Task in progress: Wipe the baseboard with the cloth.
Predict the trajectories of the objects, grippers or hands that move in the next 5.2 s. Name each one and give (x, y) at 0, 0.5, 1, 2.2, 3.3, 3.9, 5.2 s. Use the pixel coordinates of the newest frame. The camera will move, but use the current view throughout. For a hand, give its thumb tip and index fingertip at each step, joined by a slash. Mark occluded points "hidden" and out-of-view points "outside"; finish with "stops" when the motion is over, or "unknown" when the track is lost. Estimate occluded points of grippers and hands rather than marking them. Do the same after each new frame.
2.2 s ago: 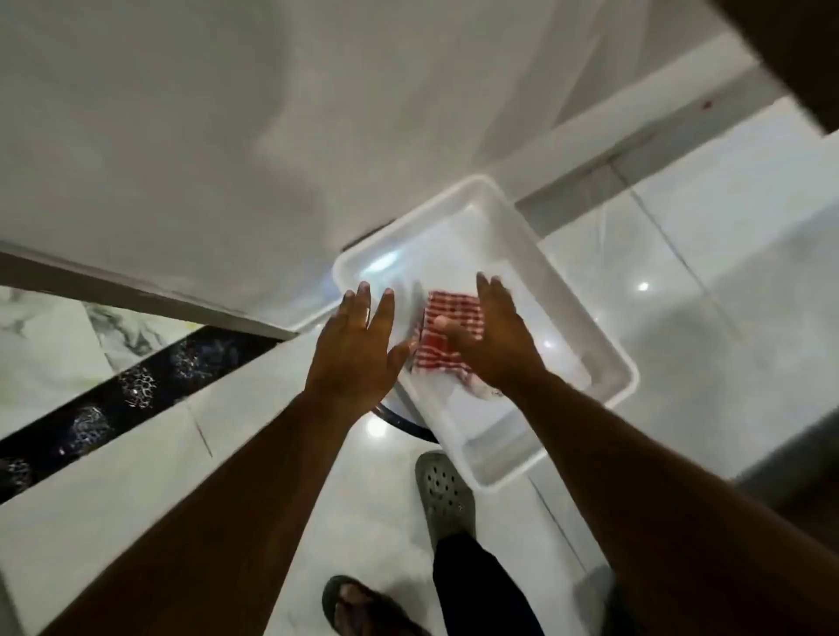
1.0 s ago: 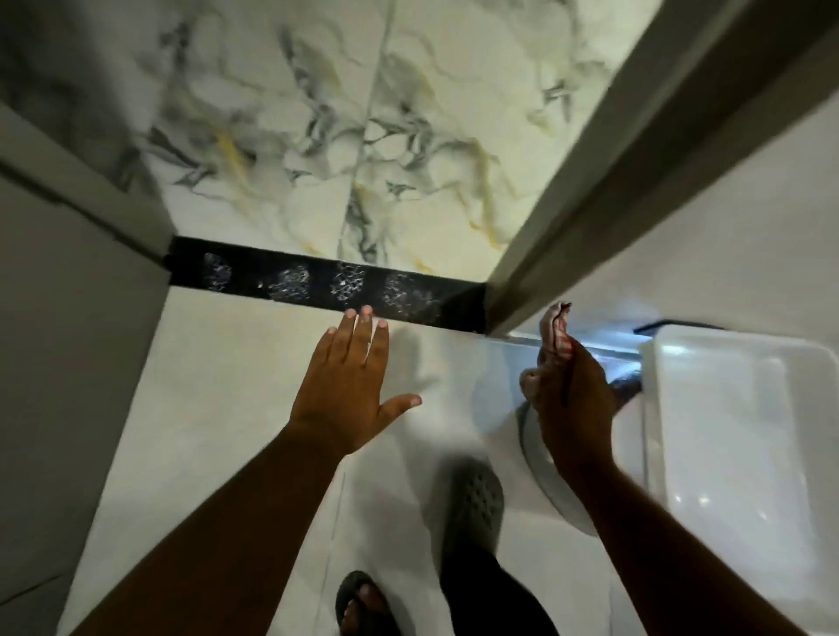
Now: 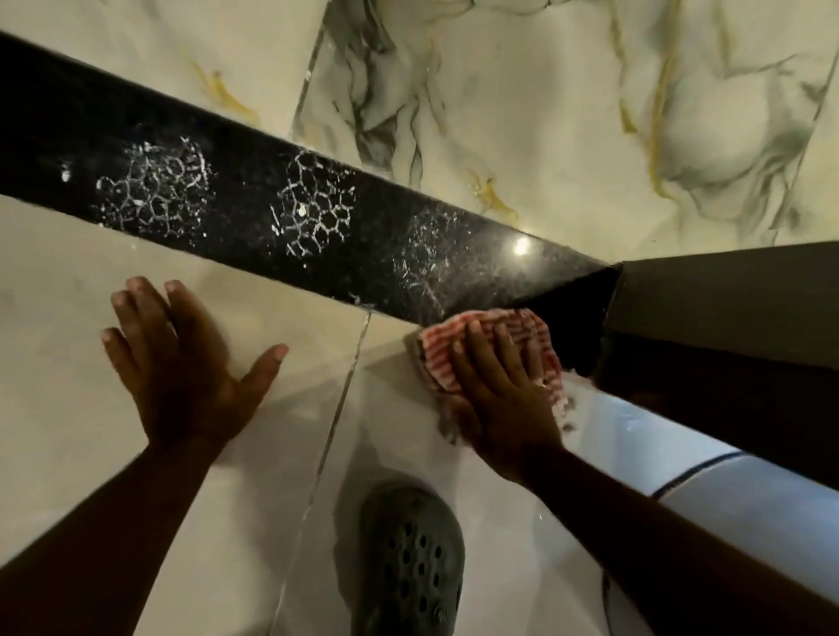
red and white checked cloth: (492, 361) (487, 322) (500, 290) (517, 248) (420, 221) (371, 213) (184, 243)
left hand: (274, 342)/(166, 289) (272, 342)/(164, 289) (271, 341)/(165, 286) (275, 327)/(153, 275) (160, 316)/(2, 294) (166, 314)/(4, 289) (104, 334)/outside
right hand: (454, 392)/(457, 346) (442, 358)/(449, 309) (450, 294)/(482, 254) (482, 257)/(506, 213) (381, 236)/(411, 186) (325, 225)/(362, 177) (127, 281)/(133, 218)

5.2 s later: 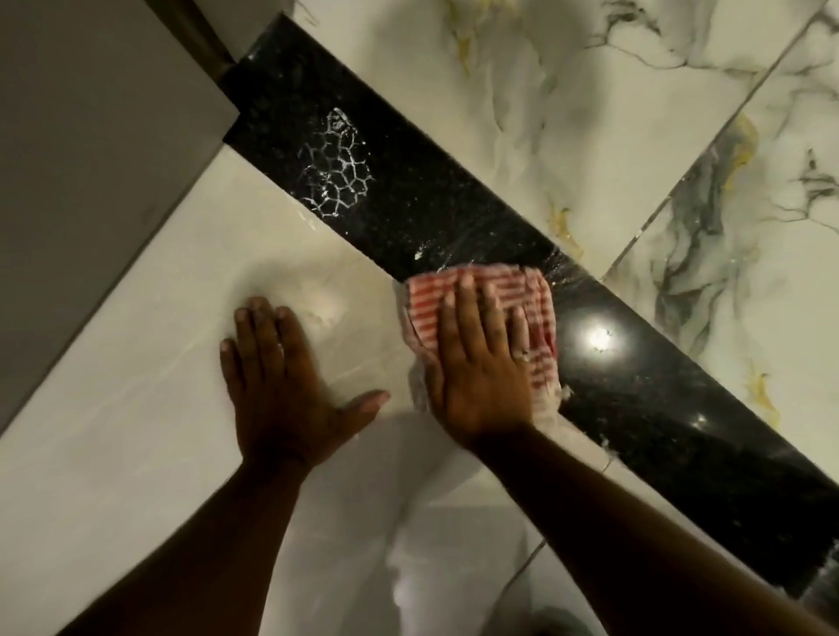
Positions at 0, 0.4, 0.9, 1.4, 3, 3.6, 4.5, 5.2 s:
red and white checked cloth: (482, 334) (561, 280) (581, 261) (447, 189) (315, 91) (333, 78) (498, 186) (491, 268)
right hand: (428, 352)/(448, 297) (505, 286)/(541, 240) (531, 261)/(568, 219) (397, 203)/(413, 148) (248, 116)/(251, 54) (290, 121)/(281, 58) (436, 193)/(461, 137) (443, 300)/(447, 245)

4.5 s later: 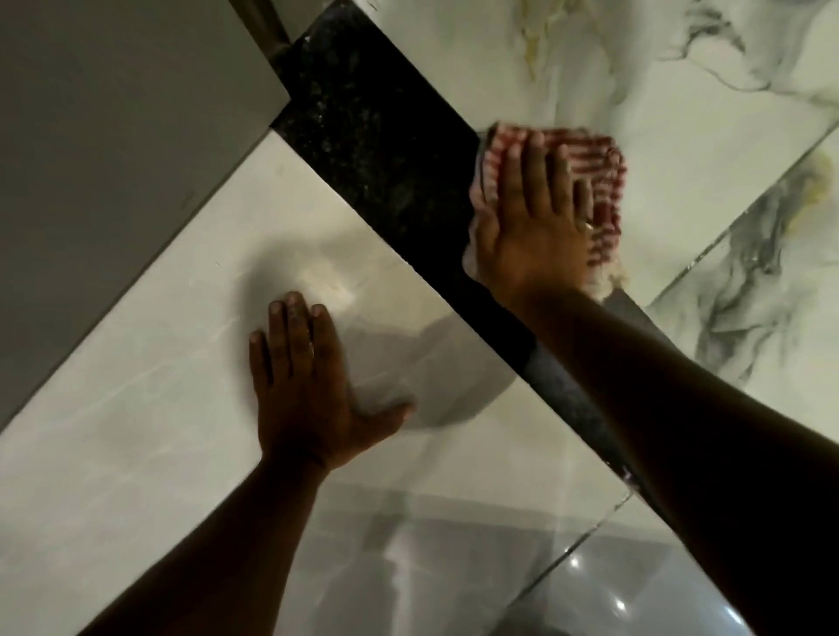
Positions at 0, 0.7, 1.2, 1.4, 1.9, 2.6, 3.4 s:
red and white checked cloth: (551, 203) (533, 289) (636, 377) (724, 426) (792, 490) (824, 567) hidden
left hand: (406, 393)/(309, 309) (406, 396)/(310, 307) (409, 394)/(306, 302) (453, 429)/(358, 343) (568, 473)/(490, 401) (573, 487)/(490, 402) unknown
right hand: (485, 205)/(517, 147) (480, 316)/(489, 259) (575, 398)/(590, 341) (672, 424)/(693, 368) (739, 462)/(778, 428) (772, 528)/(815, 511) unknown

